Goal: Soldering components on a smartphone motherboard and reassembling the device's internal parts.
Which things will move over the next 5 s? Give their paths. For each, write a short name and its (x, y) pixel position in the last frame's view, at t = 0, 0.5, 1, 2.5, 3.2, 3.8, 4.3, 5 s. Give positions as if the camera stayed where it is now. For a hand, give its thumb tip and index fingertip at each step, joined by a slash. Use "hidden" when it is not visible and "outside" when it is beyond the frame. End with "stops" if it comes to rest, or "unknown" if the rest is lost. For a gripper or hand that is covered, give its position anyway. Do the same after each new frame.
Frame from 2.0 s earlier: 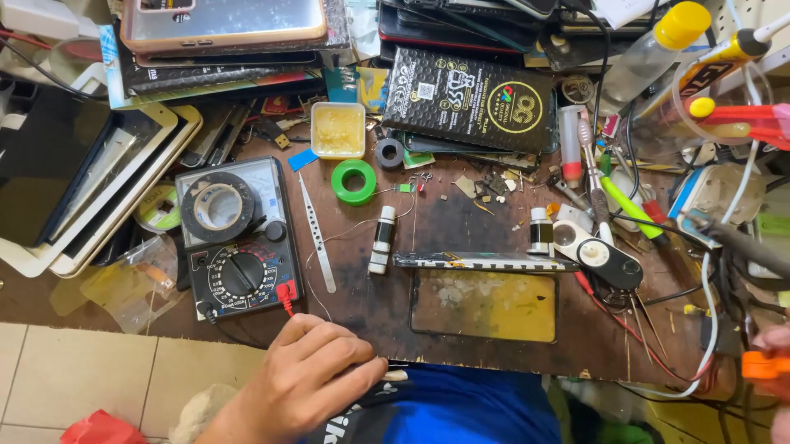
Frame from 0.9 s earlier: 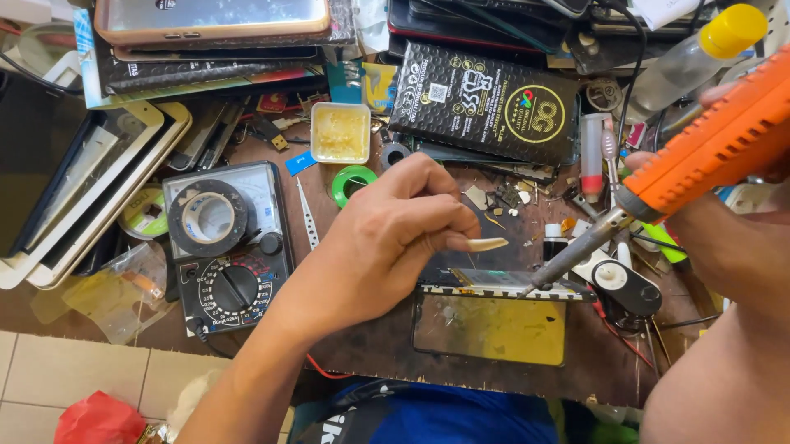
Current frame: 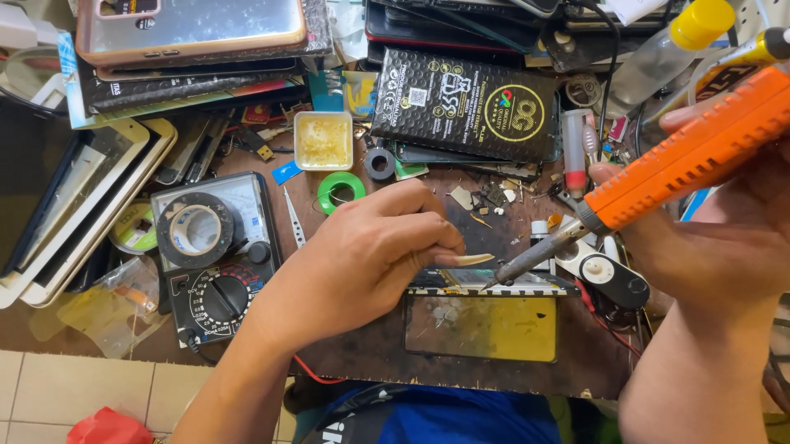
orange soldering gun: (676, 163) (675, 182) (670, 197) (653, 208) (651, 209) (646, 210) (643, 208) (639, 206)
right hand: (590, 162)/(672, 150) (599, 175)/(731, 134) (603, 175)/(693, 157) (578, 180)/(770, 127) (574, 180)/(765, 137) (571, 185)/(757, 136) (572, 177)/(748, 137) (570, 178)/(746, 134)

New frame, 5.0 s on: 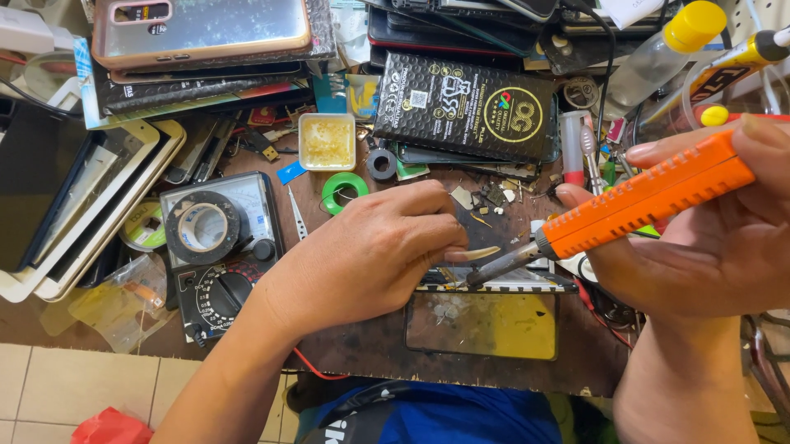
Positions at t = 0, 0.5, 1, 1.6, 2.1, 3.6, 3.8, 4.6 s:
orange soldering gun: (632, 202) (632, 203) (619, 183) (590, 153) (606, 142) (585, 154) (583, 154) (567, 149)
left hand: (450, 241)/(448, 255) (447, 236)/(451, 251) (379, 200)/(383, 196) (416, 326)/(384, 253) (419, 282)/(427, 298) (442, 287)/(447, 299) (442, 286)/(447, 301) (441, 292)/(446, 307)
right hand: (566, 176)/(731, 131) (565, 176)/(730, 134) (564, 177)/(711, 113) (547, 160)/(660, 75) (541, 154)/(669, 56) (536, 166)/(645, 69) (526, 164)/(646, 68) (545, 159)/(617, 64)

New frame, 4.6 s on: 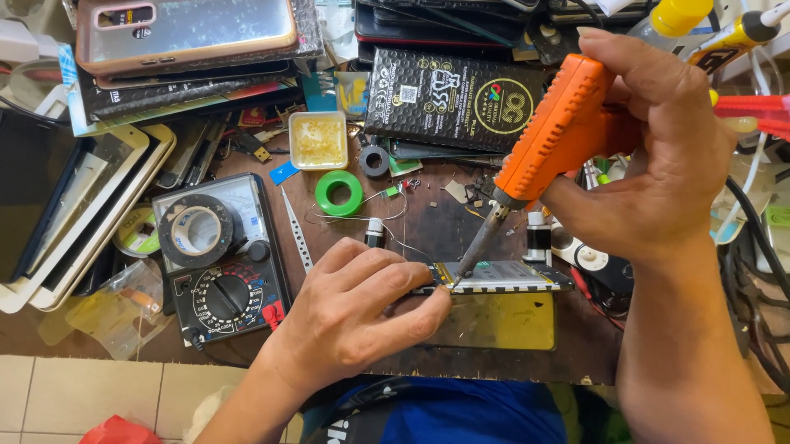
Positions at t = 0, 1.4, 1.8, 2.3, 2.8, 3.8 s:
orange soldering gun: (555, 138) (558, 137) (556, 139) (556, 139) (554, 139) (580, 131)
right hand: (534, 149)/(601, 50) (535, 145)/(607, 46) (543, 155)/(602, 47) (538, 151)/(602, 49) (540, 150)/(599, 47) (535, 144)/(642, 34)

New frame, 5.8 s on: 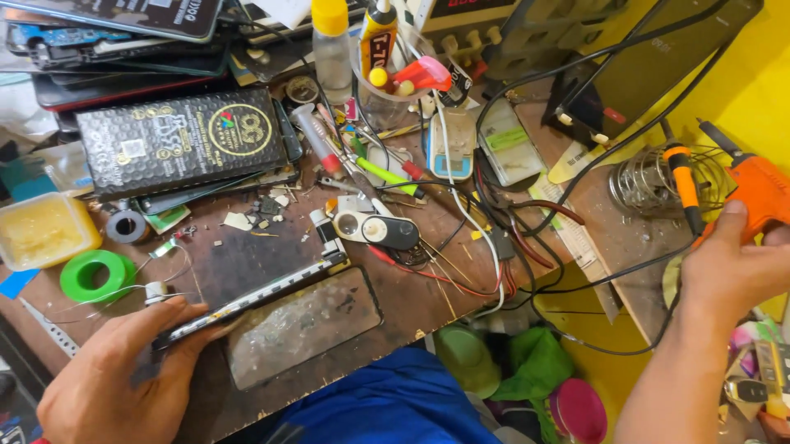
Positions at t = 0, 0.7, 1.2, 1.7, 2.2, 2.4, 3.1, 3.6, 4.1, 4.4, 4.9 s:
black smartphone without back cover: (251, 300) (231, 284) (250, 310) (252, 261) (215, 257) (218, 258) (199, 265) (200, 264) (215, 258) (217, 232) (204, 250)
left hand: (206, 324)/(184, 301) (172, 314)/(89, 296) (195, 339)/(125, 324) (169, 286)/(64, 208) (138, 203)/(150, 141) (151, 200)/(167, 145) (131, 197)/(179, 155) (141, 194)/(190, 164) (141, 200)/(169, 165) (166, 213)/(152, 174) (186, 223)/(137, 193)

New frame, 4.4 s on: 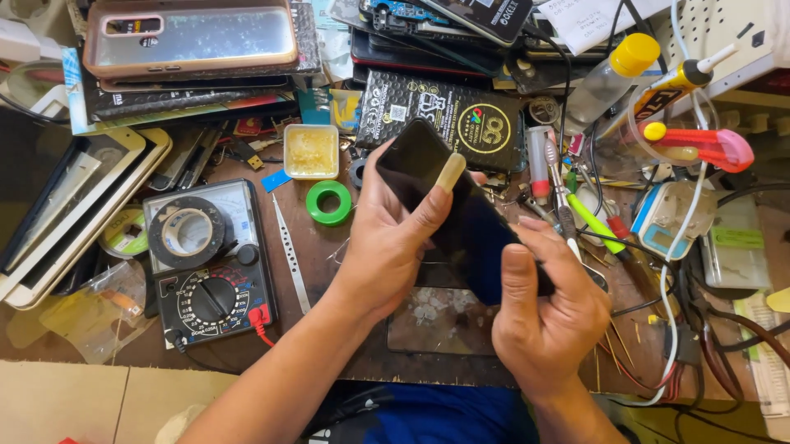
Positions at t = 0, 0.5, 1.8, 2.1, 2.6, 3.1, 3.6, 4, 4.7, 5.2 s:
black smartphone without back cover: (459, 216) (448, 228) (456, 268) (455, 268) (451, 267) stops
left hand: (442, 186)/(416, 142) (452, 200)/(416, 157) (467, 239)/(457, 183) stops
right hand: (517, 248)/(514, 230) (573, 242)/(563, 228) (489, 265)/(497, 271) (488, 264)/(495, 272) (487, 264)/(494, 272) (486, 268)/(490, 270) (483, 266)/(490, 269) (485, 266)/(491, 271) (487, 259)/(495, 264) (488, 261)/(495, 267)

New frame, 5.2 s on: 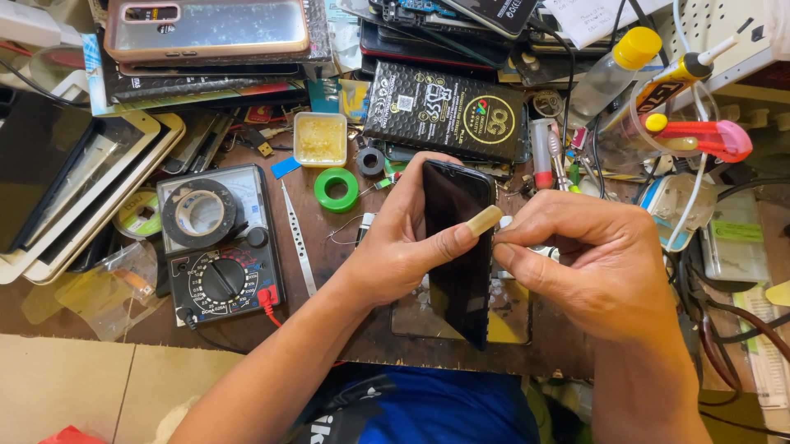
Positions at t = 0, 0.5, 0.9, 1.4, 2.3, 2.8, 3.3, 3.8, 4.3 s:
black smartphone without back cover: (459, 250) (459, 251) (460, 248) (457, 245) (459, 247) (449, 245) (438, 236) (428, 233) (424, 198)
left hand: (474, 230)/(463, 175) (476, 231)/(463, 172) (478, 229)/(459, 171) (478, 220)/(457, 174) (476, 221)/(459, 173) (452, 194)/(454, 168) (429, 175)/(459, 165) (421, 173)/(460, 164) (414, 167)/(369, 141)
right hand: (497, 249)/(503, 254) (496, 250)/(505, 258) (500, 246)/(506, 257) (499, 240)/(504, 240) (502, 241)/(505, 242) (483, 225)/(484, 220) (450, 206)/(448, 200) (445, 207)/(439, 194) (525, 249)/(525, 207)

